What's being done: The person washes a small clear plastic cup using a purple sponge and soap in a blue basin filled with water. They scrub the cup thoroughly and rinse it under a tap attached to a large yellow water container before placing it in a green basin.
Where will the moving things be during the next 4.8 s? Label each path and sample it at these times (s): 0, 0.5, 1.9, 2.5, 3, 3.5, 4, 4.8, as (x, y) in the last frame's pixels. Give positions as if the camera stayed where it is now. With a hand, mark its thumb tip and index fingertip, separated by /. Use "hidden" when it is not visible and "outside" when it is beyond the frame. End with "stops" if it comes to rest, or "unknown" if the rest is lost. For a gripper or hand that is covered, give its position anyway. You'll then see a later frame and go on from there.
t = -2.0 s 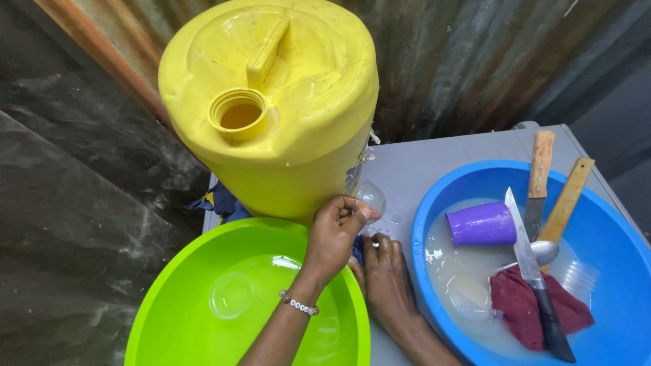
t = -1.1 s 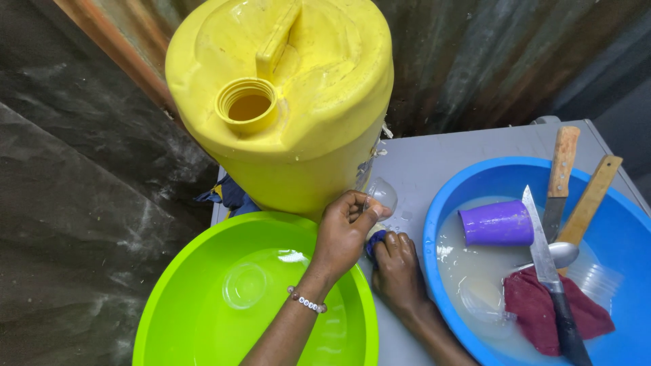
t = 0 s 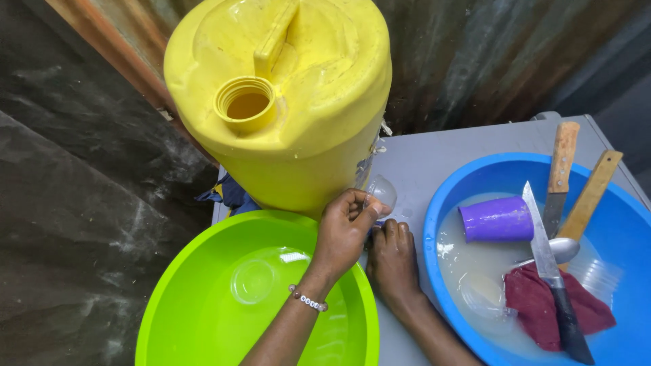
small clear plastic cup: (379, 195) (385, 197) (492, 244) (480, 255) (481, 266) (483, 255) (502, 260) (508, 258)
purple scrubbing sponge: (380, 247) (385, 269) (517, 230) (518, 241) (520, 249) (511, 270) (547, 278) (555, 270)
left hand: (378, 206)/(378, 207) (380, 200)/(383, 199) (503, 257)/(507, 246) (487, 260)/(492, 260) (475, 246)/(461, 264) (469, 226)/(470, 239) (484, 225)/(482, 248) (489, 218)/(492, 242)
right hand: (375, 246)/(374, 240) (376, 268)/(373, 258) (527, 240)/(507, 204) (500, 245)/(478, 213) (503, 240)/(483, 236) (511, 249)/(513, 246) (532, 261)/(536, 252) (539, 259)/(539, 246)

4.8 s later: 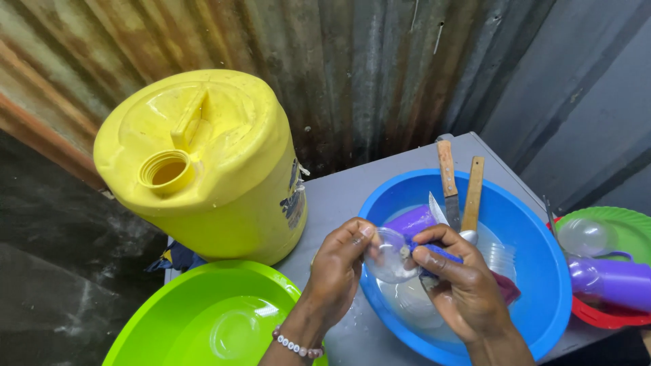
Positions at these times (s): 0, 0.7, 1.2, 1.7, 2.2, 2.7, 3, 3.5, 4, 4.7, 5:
small clear plastic cup: (391, 255) (407, 274) (388, 249) (385, 225) (402, 232) (365, 241) (375, 247) (386, 254) (380, 259) (390, 253) (387, 263)
purple scrubbing sponge: (431, 257) (432, 244) (410, 246) (407, 259) (406, 256) (423, 238) (387, 258) hidden hidden (402, 248) (399, 252)
left hand: (371, 227)/(377, 246) (406, 263)/(416, 271) (402, 255)/(402, 255) (395, 257)/(410, 236) (411, 267)/(392, 222) (355, 215)/(367, 210) (373, 223)/(383, 220) (383, 234)/(392, 228) (375, 238)/(396, 240) (386, 242)/(397, 231) (377, 239)/(392, 242)
right hand: (418, 251)/(418, 241) (413, 235)/(412, 227) (405, 247)/(391, 221) (416, 228)/(386, 219) (401, 233)/(404, 253) (427, 242)/(418, 228) (375, 281)/(374, 240) (376, 287)/(363, 272) (388, 302)/(359, 282) (390, 245)/(400, 245) (380, 283)/(379, 289)

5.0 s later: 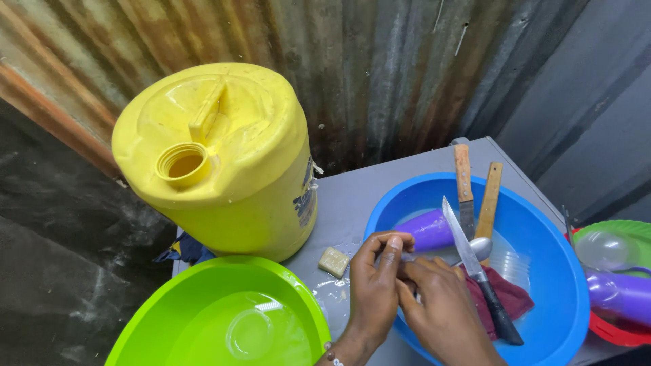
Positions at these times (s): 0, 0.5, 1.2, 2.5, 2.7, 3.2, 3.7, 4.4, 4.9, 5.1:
small clear plastic cup: (405, 262) (403, 268) (402, 267) (395, 272) (408, 287) (398, 272) (394, 278) (397, 263) (400, 270) (403, 268)
purple scrubbing sponge: (416, 252) (410, 260) (403, 271) (430, 294) (439, 297) (437, 295) (436, 307) (420, 292) (408, 298) (404, 299)
left hand: (396, 238)/(410, 242) (404, 243)/(416, 256) (397, 240)/(417, 235) (395, 239)/(391, 251) (413, 253)/(405, 265) (388, 237)/(394, 254) (387, 234)/(385, 251) (410, 245)/(411, 236) (394, 233)/(402, 228) (408, 246)/(412, 241)
right hand: (396, 282)/(393, 288) (390, 290)/(395, 265) (408, 280)/(406, 262) (419, 289)/(423, 274) (422, 274)/(427, 262) (427, 284)/(436, 275) (414, 301)/(425, 288) (403, 286)/(412, 269) (408, 292)/(388, 282) (394, 290)/(399, 274)

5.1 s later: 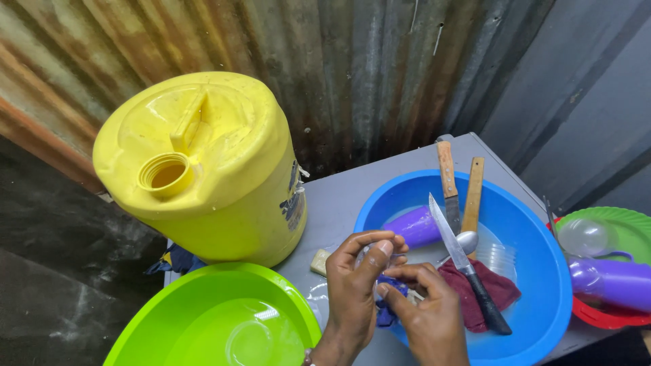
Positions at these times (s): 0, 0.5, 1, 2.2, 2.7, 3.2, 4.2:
small clear plastic cup: (384, 266) (389, 272) (375, 266) (391, 273) (387, 279) (396, 276) (375, 254)
purple scrubbing sponge: (391, 297) (402, 271) (397, 269) hidden (392, 263) (415, 262) (398, 253)
left hand: (388, 244)/(393, 239) (383, 249)/(398, 243) (379, 272)/(393, 242) (385, 245)/(398, 246) (380, 253)/(399, 249) (382, 264)/(404, 243) (379, 253)/(365, 253)
right hand: (380, 288)/(385, 273) (384, 258)/(386, 254) (388, 268)/(389, 261) (390, 309)/(373, 283) (393, 271)/(394, 251) (406, 254)/(414, 242) (395, 277)/(397, 258)

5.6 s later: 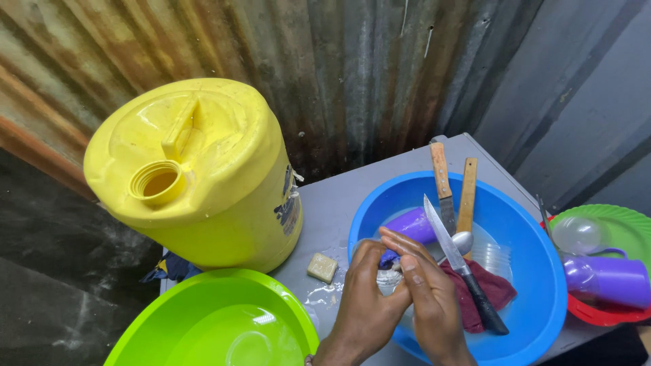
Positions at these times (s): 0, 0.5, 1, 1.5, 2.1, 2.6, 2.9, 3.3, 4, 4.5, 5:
small clear plastic cup: (389, 277) (377, 261) (394, 288) (392, 289) (400, 293) (403, 298) (394, 277) (388, 274) (393, 296) (400, 281) (398, 254)
purple scrubbing sponge: (390, 259) (389, 265) (403, 274) (417, 294) (422, 293) (422, 293) (427, 286) (422, 292) (414, 271) (408, 271) (414, 289)
left hand: (408, 271)/(401, 256) (396, 277)/(393, 259) (386, 269)/(390, 266) (386, 267)/(386, 278) (402, 278)/(400, 289) (401, 272)/(398, 287) (378, 260)/(385, 270) (366, 245)/(371, 256) (396, 269)/(400, 273) (407, 276)/(407, 271) (409, 288)/(418, 276)
right hand: (406, 258)/(379, 239) (399, 266)/(385, 244) (402, 268)/(384, 246) (414, 271)/(403, 291) (414, 271)/(409, 286) (414, 265)/(405, 277) (423, 260)/(408, 271) (418, 266)/(408, 283) (399, 258)/(397, 260) (418, 248)/(392, 235) (425, 246)/(397, 248)

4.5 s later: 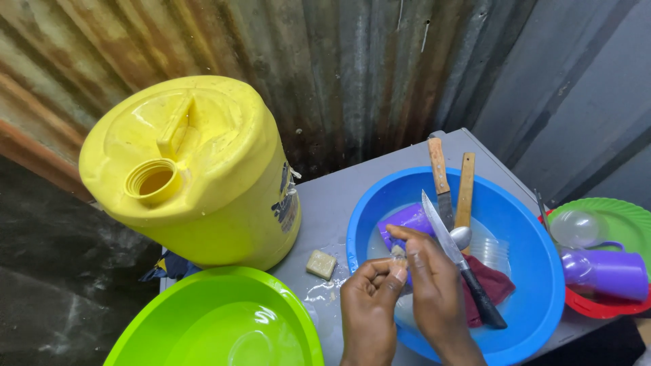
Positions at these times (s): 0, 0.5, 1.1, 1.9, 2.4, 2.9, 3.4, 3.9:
small clear plastic cup: (397, 274) (395, 248) (409, 249) (376, 266) (382, 268) (383, 271) (386, 263) (389, 266)
purple scrubbing sponge: (405, 264) (412, 283) (417, 273) (395, 252) (393, 253) (391, 253) (406, 267) (401, 272)
left hand: (404, 269)/(404, 265) (406, 281)/(414, 269) (405, 287)/(392, 243) (379, 237)/(382, 229) (384, 248)/(387, 250) (379, 248)/(389, 248) (398, 246)/(404, 239) (389, 246)/(406, 250)
right hand: (414, 242)/(389, 229) (422, 240)/(395, 243) (406, 250)/(416, 283) (387, 265)/(377, 232) (374, 294)/(362, 287) (385, 270)/(386, 263) (393, 260)/(402, 258) (385, 275)/(376, 275)

